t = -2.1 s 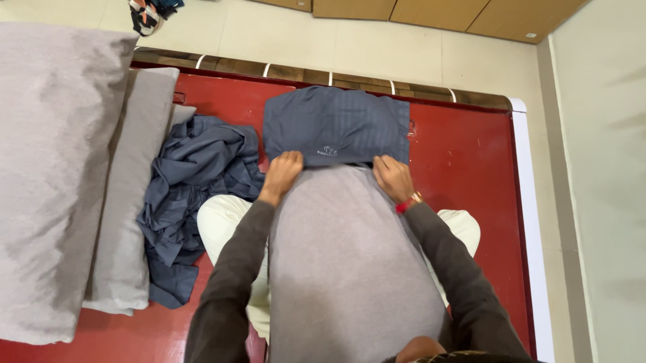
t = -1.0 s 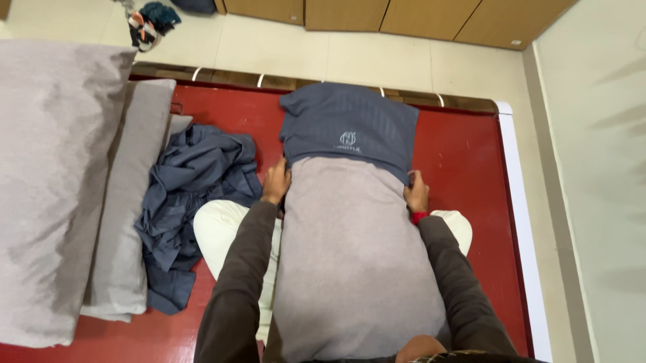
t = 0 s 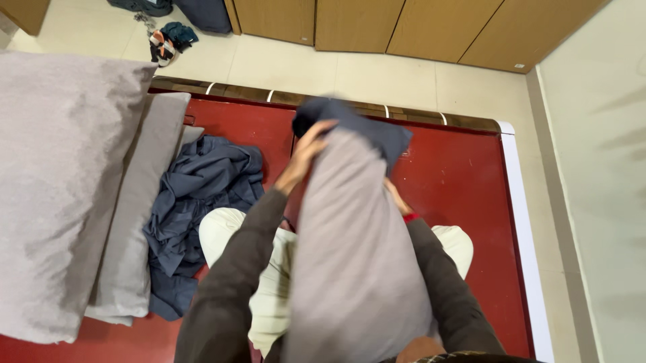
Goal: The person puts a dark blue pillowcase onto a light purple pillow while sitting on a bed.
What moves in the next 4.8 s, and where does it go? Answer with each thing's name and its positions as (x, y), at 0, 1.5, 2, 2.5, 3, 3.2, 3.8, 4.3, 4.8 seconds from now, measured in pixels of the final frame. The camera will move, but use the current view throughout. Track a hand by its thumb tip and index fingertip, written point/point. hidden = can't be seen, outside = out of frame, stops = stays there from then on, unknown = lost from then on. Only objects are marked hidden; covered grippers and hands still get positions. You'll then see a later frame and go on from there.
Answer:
light purple pillow: (353, 237) (359, 236) (349, 227) (353, 234) (357, 239) (357, 247) (357, 250) (356, 244) (360, 243)
dark blue pillowcase: (358, 123) (325, 112) (320, 110) (321, 117) (332, 132) (327, 139) (332, 137) (340, 134) (341, 133)
left hand: (324, 146)/(333, 126) (321, 183)/(312, 188) (314, 179)/(306, 186) (304, 169)/(299, 169) (304, 174)/(303, 165) (300, 187)/(302, 177) (301, 185)/(292, 173) (303, 184)/(298, 172) (306, 182)/(303, 164)
right hand: (379, 187)/(380, 185) (310, 159)/(312, 146) (320, 135)/(321, 127) (337, 167)/(339, 168) (384, 169)/(383, 164) (390, 176)/(388, 167) (400, 182)/(401, 180) (413, 186)/(415, 179) (409, 184)/(408, 163)

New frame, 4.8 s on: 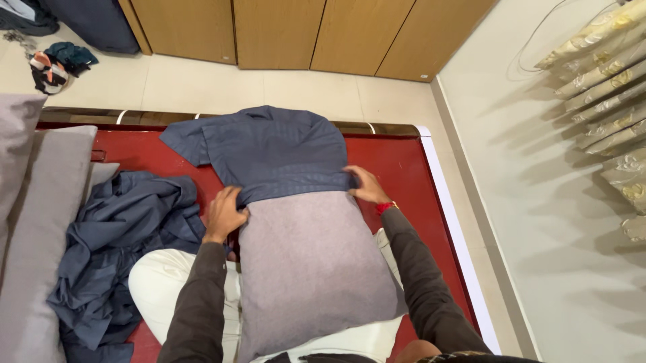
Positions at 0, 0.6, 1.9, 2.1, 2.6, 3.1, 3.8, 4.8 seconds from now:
light purple pillow: (311, 260) (317, 264) (312, 264) (310, 221) (296, 227) (292, 232) (299, 239) (297, 248)
dark blue pillowcase: (275, 153) (280, 157) (280, 160) (269, 106) (272, 130) (286, 130) (275, 137) (279, 145)
left hand: (245, 208)/(240, 190) (247, 224)/(245, 210) (248, 207)/(248, 195) (291, 157)/(298, 131) (290, 213)/(274, 185) (263, 208)/(254, 194) (252, 201)/(240, 183) (227, 194)/(225, 192)
right hand: (348, 193)/(344, 173) (344, 199)/(342, 189) (332, 203)/(337, 187) (340, 191)/(338, 184) (394, 183)/(392, 177) (248, 154)/(245, 149) (283, 169)/(280, 164) (327, 181)/(330, 176)

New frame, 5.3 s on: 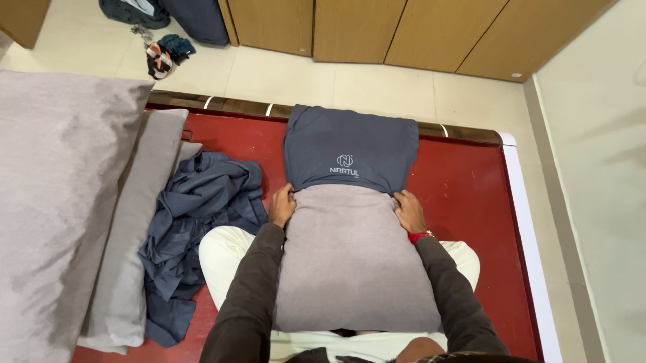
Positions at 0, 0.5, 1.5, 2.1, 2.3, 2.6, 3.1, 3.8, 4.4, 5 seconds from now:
light purple pillow: (350, 250) (352, 251) (343, 246) (371, 251) (371, 251) (366, 261) (361, 243) (360, 253) (359, 253) (389, 207)
dark blue pillowcase: (349, 147) (347, 146) (349, 138) (321, 143) (324, 148) (332, 153) (362, 146) (361, 153) (362, 154) (369, 76)
left hand: (290, 191)/(291, 187) (300, 181)/(302, 178) (304, 167)/(305, 161) (340, 194)/(337, 168) (331, 193)/(334, 181) (311, 212)/(307, 192) (306, 185)/(306, 157) (329, 192)/(335, 184) (320, 187)/(317, 190) (393, 158)/(403, 132)
right hand: (394, 198)/(394, 196) (385, 179)/(383, 180) (373, 185)/(372, 172) (456, 221)/(456, 205) (409, 199)/(411, 171) (386, 192)/(377, 178) (405, 186)/(406, 184) (391, 190)/(394, 191) (398, 188)/(403, 195) (396, 194)/(392, 179)

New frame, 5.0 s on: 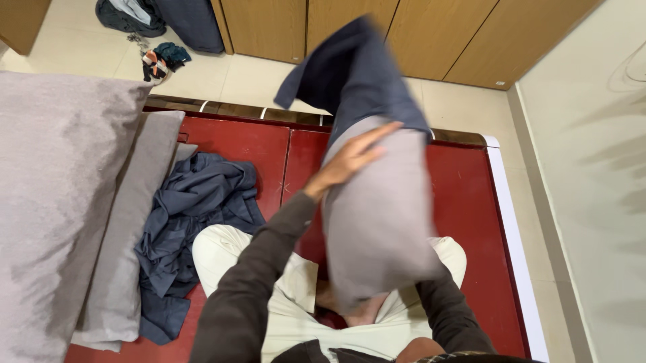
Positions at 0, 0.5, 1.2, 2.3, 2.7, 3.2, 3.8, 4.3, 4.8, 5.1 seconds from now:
light purple pillow: (378, 207) (346, 220) (335, 222) (336, 232) (333, 227) (348, 233) (335, 243) (347, 243) (343, 245) (341, 237)
dark blue pillowcase: (358, 81) (333, 136) (328, 135) (347, 137) (341, 145) (335, 128) (339, 158) (355, 154) (338, 154) (339, 148)
left hand: (381, 157)/(390, 133) (328, 183)/(327, 167) (299, 170)/(303, 158) (282, 186)/(282, 172) (290, 171)/(293, 173) (340, 187)/(341, 158) (285, 204)/(287, 185) (293, 198)/(301, 176) (299, 203)/(301, 185) (308, 179)/(307, 176)
right hand: (385, 195)/(382, 181) (438, 192)/(436, 185) (359, 167)/(356, 157) (398, 193)/(404, 196) (382, 191)/(377, 192) (433, 212)/(436, 199) (378, 212)/(370, 196) (393, 205)/(387, 190) (396, 183)/(389, 177) (372, 182)/(373, 180)

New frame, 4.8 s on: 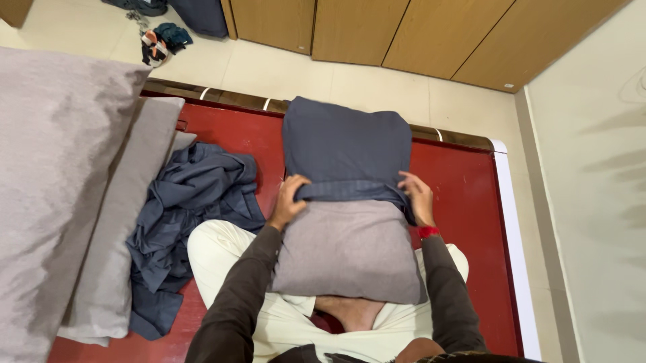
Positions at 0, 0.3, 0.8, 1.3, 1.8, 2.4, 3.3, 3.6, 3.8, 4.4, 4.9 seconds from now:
light purple pillow: (348, 244) (346, 235) (351, 245) (352, 246) (355, 256) (357, 254) (350, 246) (400, 209) (397, 220) (371, 232) (369, 231)
dark blue pillowcase: (347, 151) (348, 145) (351, 152) (358, 155) (362, 157) (356, 154) (356, 150) (372, 84) (367, 99) (353, 146) (351, 144)
left hand: (305, 200)/(308, 181) (315, 175)/(314, 172) (317, 182)/(316, 174) (315, 182)/(314, 184) (322, 192)/(313, 198) (325, 190)/(327, 194) (305, 181)/(303, 183) (368, 162)/(393, 137) (381, 187)/(389, 157) (328, 191)/(330, 184) (321, 189)/(306, 181)
right hand: (404, 184)/(397, 176) (380, 181)/(381, 179) (391, 183)/(391, 173) (395, 186)/(397, 191) (389, 191)/(396, 197) (366, 184)/(374, 190) (380, 188)/(385, 179) (399, 179)/(398, 170) (428, 200)/(429, 188) (380, 175)/(383, 170) (393, 172)/(399, 171)

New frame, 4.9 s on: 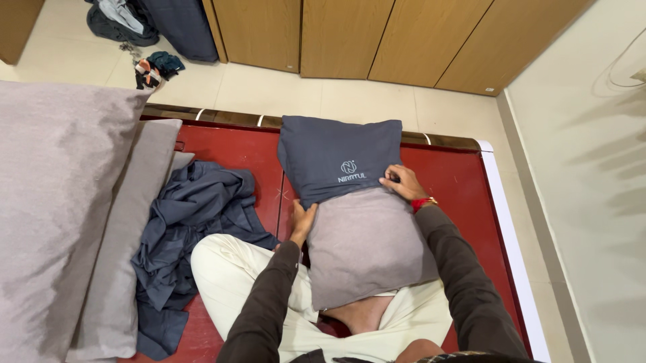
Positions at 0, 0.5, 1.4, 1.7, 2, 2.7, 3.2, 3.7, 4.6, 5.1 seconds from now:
light purple pillow: (365, 240) (342, 239) (348, 252) (350, 251) (350, 254) (350, 258) (349, 257) (352, 264) (346, 262) (349, 240)
dark blue pillowcase: (341, 156) (356, 145) (341, 162) (345, 162) (348, 162) (342, 164) (342, 165) (347, 167) (337, 164) (344, 141)
left hand: (315, 202)/(300, 195) (294, 183)/(291, 172) (301, 211)/(303, 183) (318, 191)/(319, 189) (316, 198)/(317, 200) (314, 203)/(311, 205) (314, 204)/(312, 206) (339, 197)/(337, 199) (297, 202)/(288, 199) (311, 199)/(291, 173)
right hand: (383, 180)/(390, 179) (401, 199)/(401, 194) (398, 206)/(393, 195) (373, 192)/(375, 192) (375, 193)/(381, 198) (376, 190)/(379, 189) (375, 188)/(374, 186) (373, 201)/(377, 202) (385, 217)/(387, 207) (386, 187)/(387, 173)

